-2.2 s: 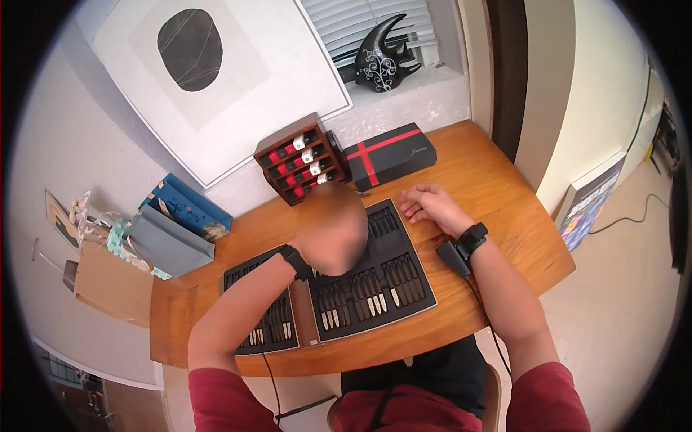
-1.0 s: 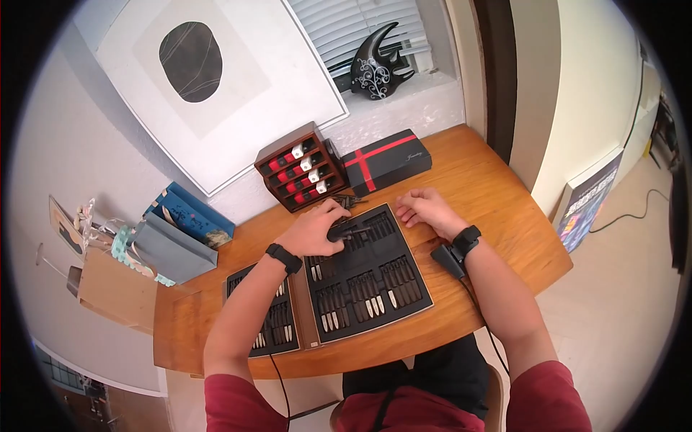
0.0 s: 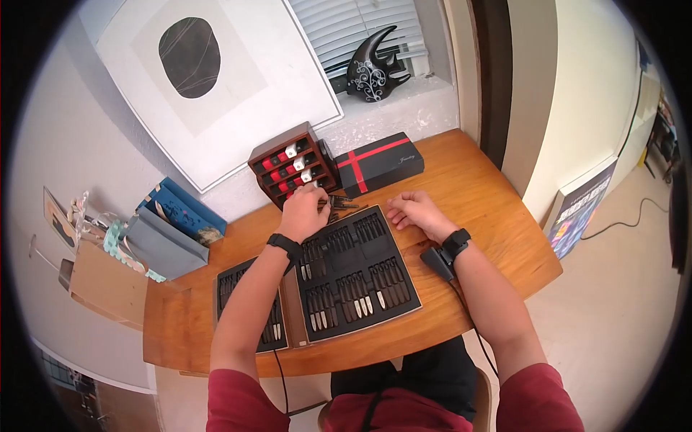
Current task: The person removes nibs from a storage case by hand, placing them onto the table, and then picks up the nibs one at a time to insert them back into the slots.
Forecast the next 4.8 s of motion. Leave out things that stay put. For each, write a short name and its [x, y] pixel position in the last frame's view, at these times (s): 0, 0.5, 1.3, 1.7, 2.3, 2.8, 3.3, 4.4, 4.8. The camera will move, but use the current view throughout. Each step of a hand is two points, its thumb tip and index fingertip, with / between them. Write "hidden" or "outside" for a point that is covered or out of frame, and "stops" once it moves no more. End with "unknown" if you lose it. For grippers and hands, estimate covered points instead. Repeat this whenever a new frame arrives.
a few dark and silver nibs: [323, 206] [318, 222] [318, 222] [318, 222] [318, 222] [318, 222] [318, 222] [318, 222] hidden
bunch of mostly dark nibs: [393, 295] [394, 297] [394, 297] [394, 298] [394, 299] [393, 299] [393, 299] [383, 283] [362, 245]
left hand: [328, 208]/[324, 203] [385, 309]/[397, 291] [384, 322]/[404, 290] [381, 325]/[400, 293] [384, 325]/[400, 294] [385, 324]/[400, 293] [391, 323]/[388, 297] [398, 309]/[366, 292] [349, 198]/[330, 210]

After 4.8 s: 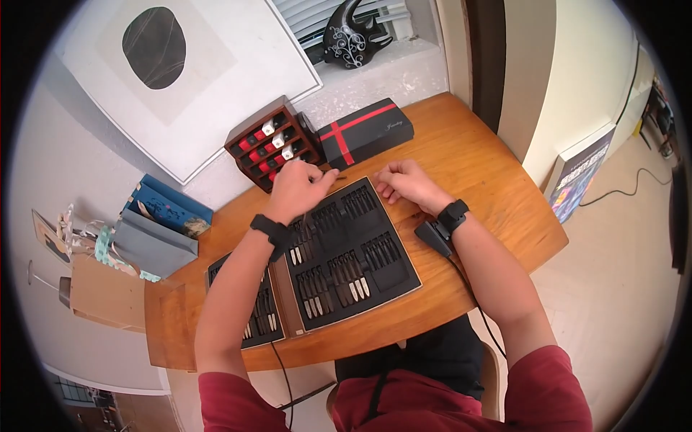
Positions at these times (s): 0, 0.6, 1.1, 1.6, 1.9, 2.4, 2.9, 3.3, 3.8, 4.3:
bunch of mostly dark nibs: [352, 222] [324, 177] [314, 183] hidden hidden hidden hidden hidden hidden hidden
bunch of silver and dark nibs: [354, 291] [354, 291] [354, 291] [354, 291] [353, 294] [351, 292] [344, 290] [334, 257] [324, 243] [301, 188]
left hand: [334, 172]/[314, 187] [326, 178]/[317, 172] [345, 271]/[348, 254] [350, 318]/[360, 294] [357, 318]/[361, 292] [360, 319]/[353, 294] [358, 323]/[334, 296] [355, 299]/[322, 283] [328, 249]/[317, 244] [300, 198]/[294, 186]

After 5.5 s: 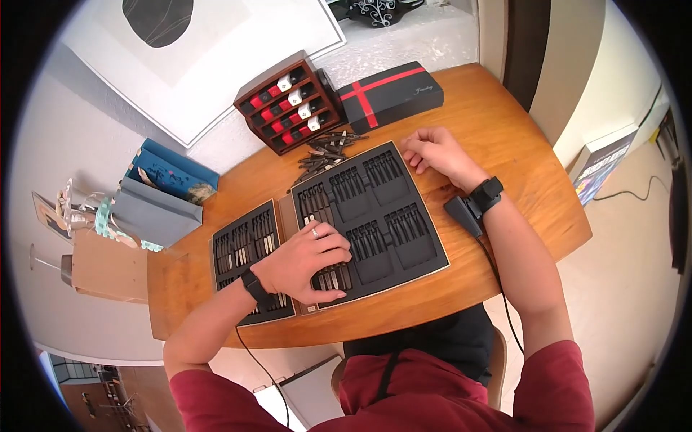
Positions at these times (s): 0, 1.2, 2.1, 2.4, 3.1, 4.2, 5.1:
bunch of silver and dark nibs: [334, 278] [328, 272] [307, 147] [318, 129] [312, 155] hidden hidden
bunch of silver and dark nibs: [318, 217] [318, 217] [318, 217] [318, 217] [316, 221] [313, 220] [300, 220]
left hand: [339, 290]/[345, 262] [335, 313]/[319, 286] [331, 137]/[300, 169] [345, 122]/[311, 134] [301, 236]/[322, 209] [294, 228]/[315, 213] [292, 223]/[306, 217]

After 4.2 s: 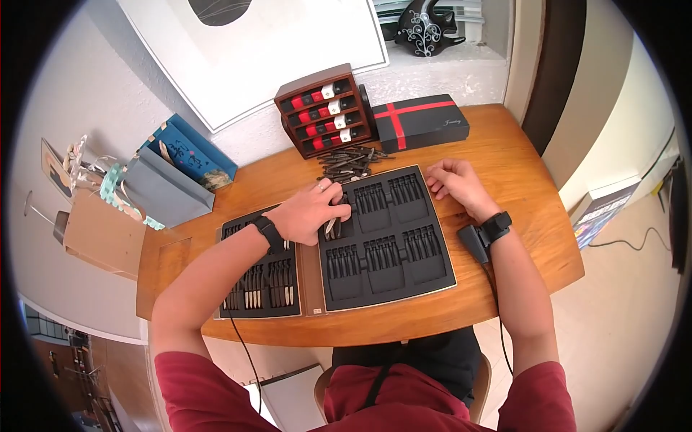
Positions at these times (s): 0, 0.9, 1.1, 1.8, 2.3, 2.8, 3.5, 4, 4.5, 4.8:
open nib storage case with black trays: [332, 246] [332, 246] [332, 246] [332, 246] [332, 246] [331, 245] [360, 245] stops
bunch of silver and dark nibs: [333, 226] [320, 224] [323, 225] [333, 172] [352, 168] [351, 171] hidden hidden hidden hidden
left hand: [313, 230]/[338, 219] [311, 225]/[327, 222] [312, 227]/[324, 224] [324, 182]/[329, 174] [330, 164]/[352, 142] [309, 239]/[298, 238] [340, 239]/[349, 240] [326, 230]/[312, 212] [320, 230]/[309, 213] [319, 230]/[309, 212]
right hand: [429, 168]/[427, 177] [429, 168]/[427, 177] [429, 169]/[426, 177] [429, 169]/[428, 178] [428, 168]/[428, 178] [421, 188]/[428, 179] [462, 161]/[460, 162] [461, 156]/[461, 160] unknown

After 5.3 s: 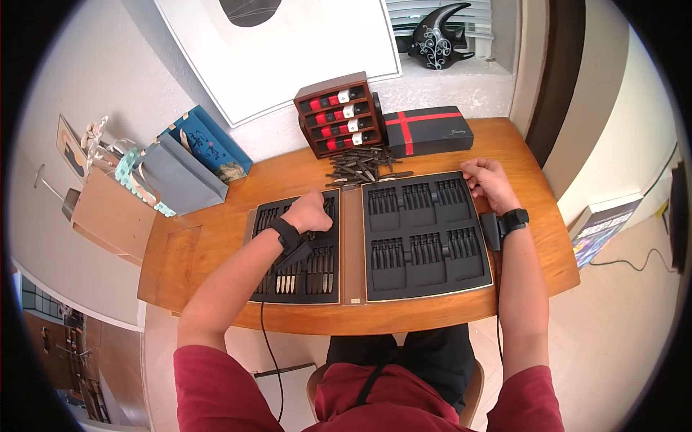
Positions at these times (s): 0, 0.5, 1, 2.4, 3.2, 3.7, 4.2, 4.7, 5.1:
bunch of dark metal nibs: [317, 227] [320, 208] [318, 172] [368, 180] [365, 175] hidden hidden hidden hidden
bunch of mostly dark nibs: [320, 283] [320, 283] [320, 283] [320, 283] [318, 281] [319, 281] [315, 279] [315, 275] [304, 245]
left hand: [322, 222]/[317, 203] [314, 216]/[315, 203] [318, 186]/[318, 175] [361, 186]/[367, 178] [323, 283]/[302, 255] [324, 287]/[303, 260] [319, 280]/[301, 252] [311, 271]/[300, 251] [299, 254]/[293, 245]

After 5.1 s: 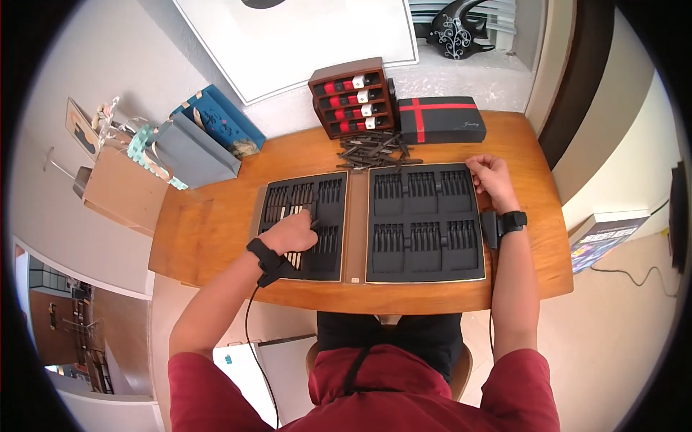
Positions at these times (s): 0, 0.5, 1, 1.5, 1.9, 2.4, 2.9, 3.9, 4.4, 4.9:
bunch of mostly dark nibs: [313, 225] [341, 182] [354, 140] [354, 148] hidden hidden hidden hidden hidden hidden
bunch of mostly silver nibs: [293, 259] [293, 259] [293, 259] [293, 259] [294, 264] [295, 264] [294, 259] [294, 251] [290, 247] [281, 236]
left hand: [307, 233]/[302, 224] [350, 172]/[347, 177] [350, 143]/[348, 124] [297, 232]/[284, 208] [298, 260]/[274, 223] [298, 258]/[274, 221] [301, 254]/[277, 229] [295, 255]/[282, 222] [285, 251]/[280, 220] [274, 238]/[276, 216]

